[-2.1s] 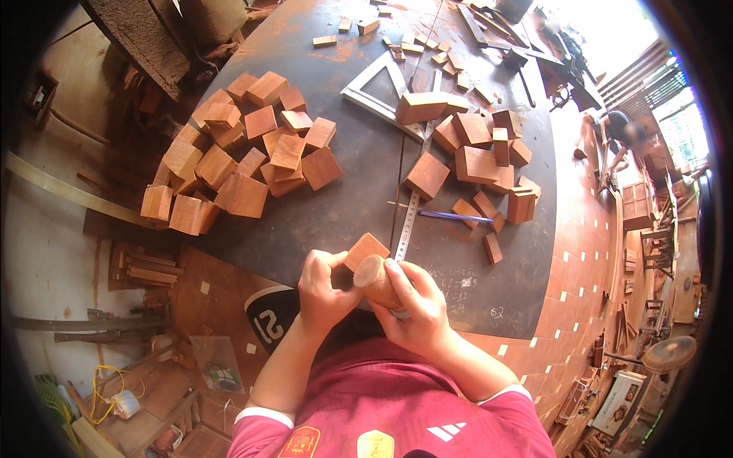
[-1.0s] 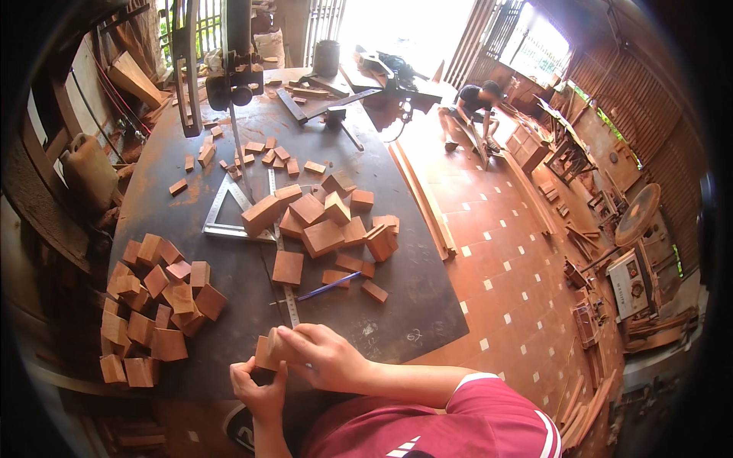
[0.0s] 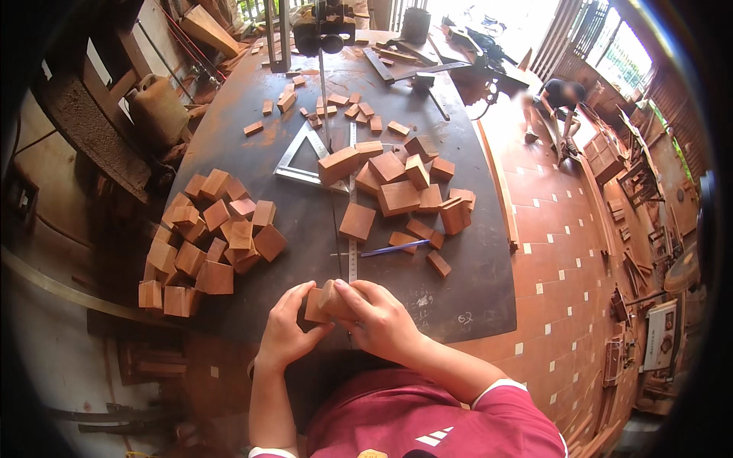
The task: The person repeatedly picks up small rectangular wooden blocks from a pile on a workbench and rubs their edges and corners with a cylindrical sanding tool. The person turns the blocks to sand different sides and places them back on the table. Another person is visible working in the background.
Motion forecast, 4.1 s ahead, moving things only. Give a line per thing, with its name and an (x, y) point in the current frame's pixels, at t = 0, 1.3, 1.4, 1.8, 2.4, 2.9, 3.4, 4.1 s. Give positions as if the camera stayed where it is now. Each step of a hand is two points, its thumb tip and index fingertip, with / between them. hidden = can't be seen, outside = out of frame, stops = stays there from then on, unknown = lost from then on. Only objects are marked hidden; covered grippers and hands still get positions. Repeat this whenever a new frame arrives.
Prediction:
wooden cylinder sanding tool: (337, 300) (335, 298) (333, 298) (328, 313) (328, 312) (333, 299) stops
right hand: (344, 320)/(337, 283) (347, 315)/(333, 280) (347, 316)/(332, 279) (345, 332)/(322, 297) (344, 329)/(322, 293) (343, 319)/(329, 281) stops

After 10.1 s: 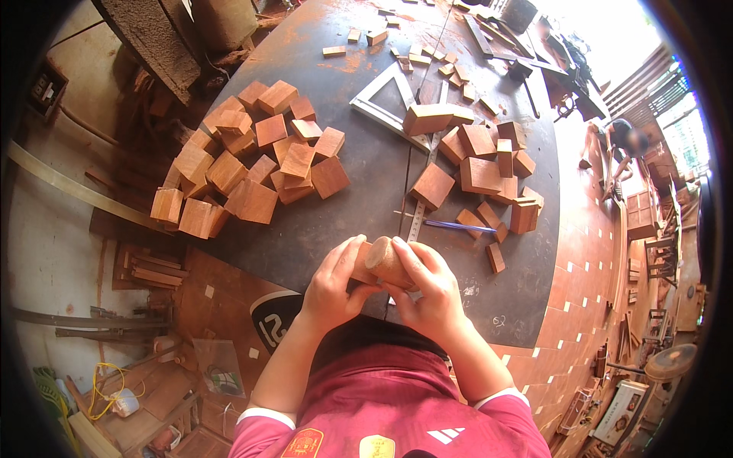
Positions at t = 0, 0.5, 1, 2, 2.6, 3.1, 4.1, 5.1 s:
wooden cylinder sanding tool: (385, 261) (385, 260) (385, 260) hidden (382, 285) (395, 254) (383, 285) (425, 262)

